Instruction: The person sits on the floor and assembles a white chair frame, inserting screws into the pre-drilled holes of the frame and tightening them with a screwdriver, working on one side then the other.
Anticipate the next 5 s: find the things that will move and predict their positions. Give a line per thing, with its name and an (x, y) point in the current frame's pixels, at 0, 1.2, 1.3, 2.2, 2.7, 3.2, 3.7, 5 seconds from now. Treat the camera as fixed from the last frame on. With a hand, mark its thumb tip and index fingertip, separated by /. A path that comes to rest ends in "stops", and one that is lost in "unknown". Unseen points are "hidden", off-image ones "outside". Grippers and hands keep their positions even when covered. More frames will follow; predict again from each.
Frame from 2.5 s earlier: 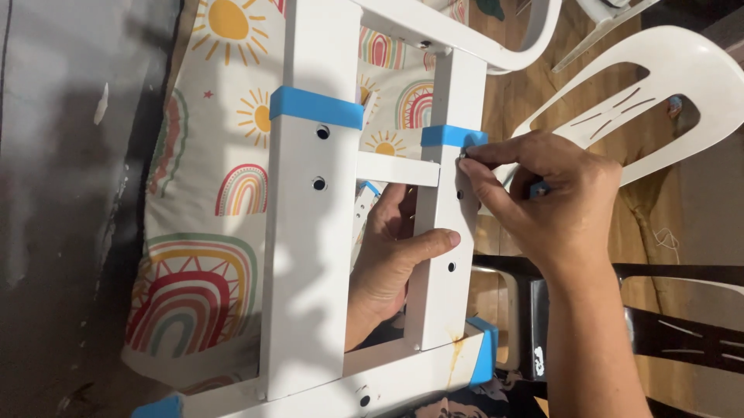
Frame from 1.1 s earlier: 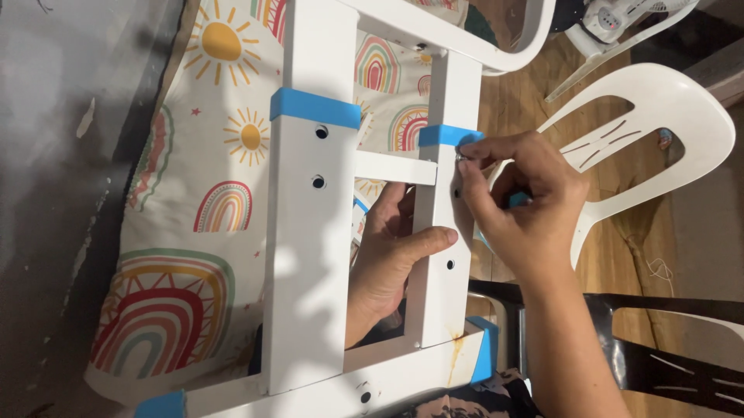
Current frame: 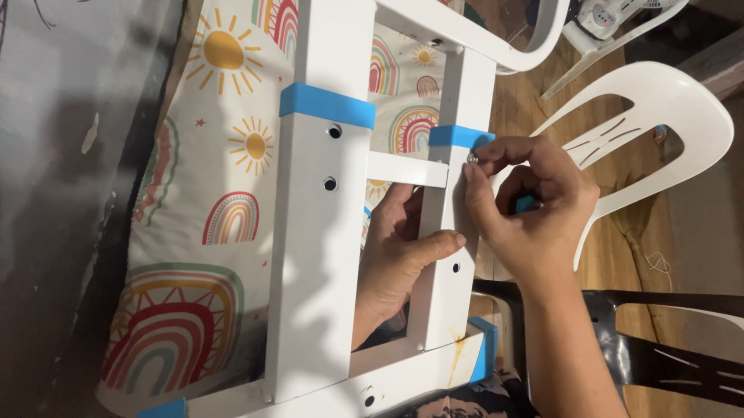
white metal chair frame with blue caps: (389, 203) (394, 193) (395, 196) (345, 199) (395, 201) (439, 214) (481, 215) (430, 218)
black and blue screwdriver: (525, 204) (512, 199) hidden hidden hidden (426, 242) (461, 233) (483, 196)
silver screw: (472, 159) hidden hidden (414, 141) (397, 155) (382, 167) (419, 153) (413, 171)
left hand: (460, 240)/(448, 166) (453, 231)/(450, 167) (451, 232)/(447, 165) (411, 204)/(395, 158) (391, 190)/(375, 170) (405, 222)/(366, 174) (409, 155)/(420, 160) (418, 209)/(403, 176)
right hand: (472, 168)/(487, 158) (476, 151)/(483, 154) (474, 148)/(482, 154) (416, 174)/(439, 154) (378, 192)/(392, 175) (389, 196)/(395, 184) (436, 196)/(439, 202) (461, 202)/(487, 173)

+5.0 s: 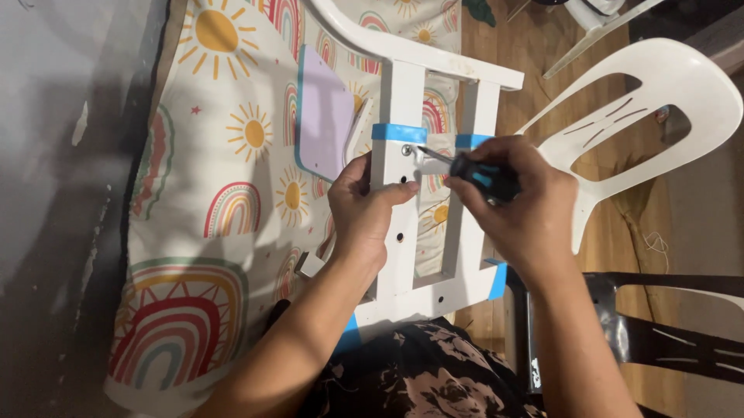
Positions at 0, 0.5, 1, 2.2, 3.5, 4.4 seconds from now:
black and blue screwdriver: (474, 173) (464, 168) (453, 161) (455, 149) (443, 151) (452, 152)
right hand: (453, 179)/(479, 149) (441, 178)/(467, 153) (437, 173)/(459, 151) (433, 158)/(472, 142) (431, 164)/(467, 155) (447, 170)/(473, 157)

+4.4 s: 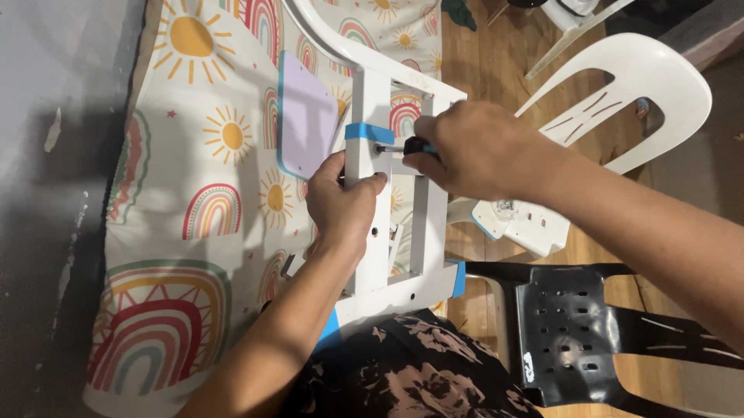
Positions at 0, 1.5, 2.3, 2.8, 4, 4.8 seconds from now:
white metal chair frame with blue caps: (398, 195) (408, 223) (441, 226) (434, 239) (402, 250) (399, 251)
black and blue screwdriver: (414, 146) (483, 207) (511, 229) (499, 229) hidden hidden
silver screw: (379, 147) (364, 193) (408, 191) (398, 207) (369, 241) (366, 247)
left hand: (384, 176)/(369, 155) (375, 223)/(371, 198) (384, 190)/(394, 165) (486, 209)/(473, 204) (423, 231)/(415, 232) (415, 231)/(411, 234)
right hand: (409, 164)/(436, 151) (461, 212)/(457, 205) (498, 224)/(489, 218) (489, 227)/(476, 220) (476, 215)/(480, 206) (477, 213)/(480, 205)

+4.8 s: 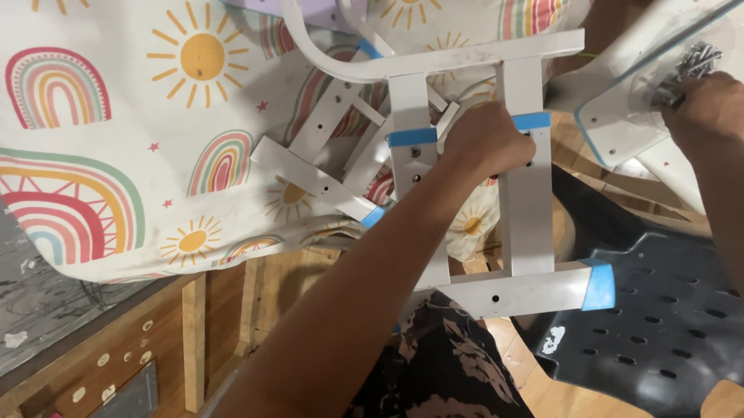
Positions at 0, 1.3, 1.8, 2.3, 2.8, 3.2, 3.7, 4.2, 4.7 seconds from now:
white metal chair frame with blue caps: (471, 174) outside (350, 327) (276, 390) (327, 357) (364, 301) (374, 305) (380, 307) (374, 337)
silver screw: (415, 152) (169, 266) (62, 176) outside (41, 215) (87, 169) (90, 200) (89, 207) (58, 237)

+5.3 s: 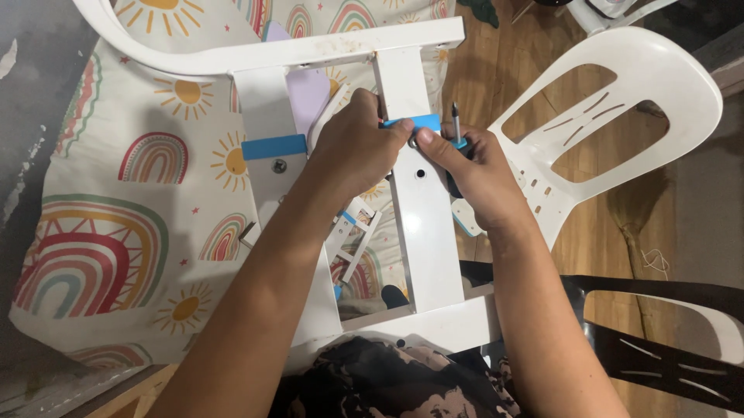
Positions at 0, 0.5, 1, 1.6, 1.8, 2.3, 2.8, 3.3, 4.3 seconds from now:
black and blue screwdriver: (459, 142) (469, 144) (471, 145) (457, 115) (450, 102) (460, 113) (464, 128) (450, 143) (459, 129)
silver screw: (413, 142) (424, 141) (412, 133) (404, 130) (401, 129) (405, 131) (402, 135) (398, 138) (413, 126)
left hand: (409, 122)/(379, 119) (419, 139)/(390, 119) (404, 136)/(376, 114) (403, 133)/(373, 115) (403, 139)/(371, 112) (404, 142)/(374, 113) (405, 133)/(380, 115) (394, 114)/(377, 113) (394, 109)/(376, 103)
right hand: (424, 135)/(419, 150) (433, 133)/(427, 144) (411, 139)/(422, 123) (411, 136)/(428, 120) (402, 114)/(434, 106) (405, 118)/(437, 107) (414, 122)/(448, 120) (399, 149)/(411, 127) (426, 125)/(427, 115)

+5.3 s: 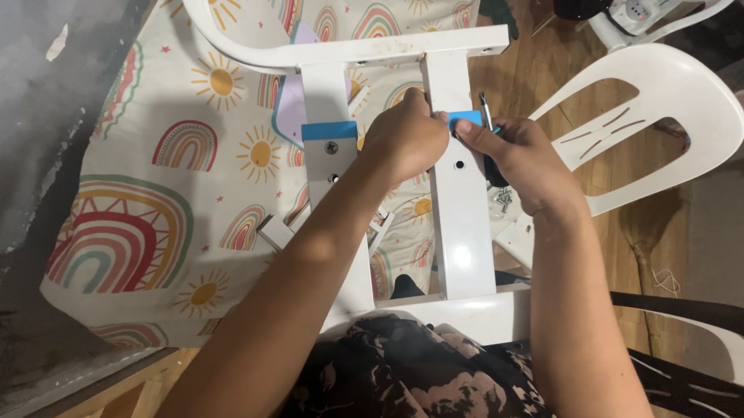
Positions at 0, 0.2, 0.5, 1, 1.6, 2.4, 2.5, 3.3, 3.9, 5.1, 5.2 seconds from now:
white metal chair frame with blue caps: (398, 180) (400, 179) (405, 182) (408, 176) (406, 176) (399, 185) (393, 185) (380, 186) (389, 181) stops
black and blue screwdriver: (492, 134) (498, 132) (539, 117) (526, 131) (521, 122) (494, 122) (485, 120) (454, 125) (474, 122) (480, 116) (484, 115)
silver screw: (331, 147) (332, 144) (336, 146) (336, 138) (335, 138) (325, 149) (322, 153) (316, 153) (320, 149) stops
silver screw: (457, 132) (461, 131) (468, 136) (478, 128) (478, 126) (455, 131) (450, 131) hidden hidden hidden hidden
left hand: (444, 114)/(424, 112) (448, 113)/(427, 114) (453, 117)/(431, 110) (469, 116)/(443, 101) (458, 117)/(434, 102) (444, 116)/(418, 110) (435, 116)/(409, 110) (425, 118)/(401, 111) (433, 113)/(408, 105) (436, 110)/(414, 104) (438, 109)/(414, 103)
right hand: (462, 125)/(462, 141) (468, 119)/(466, 137) (484, 122)/(515, 112) (484, 139)/(504, 126) (478, 133)/(499, 126) (460, 137)/(481, 130) (458, 141)/(470, 126) (442, 140)/(462, 114) (450, 129)/(463, 119) (451, 121)/(465, 119) (454, 118)/(467, 116)

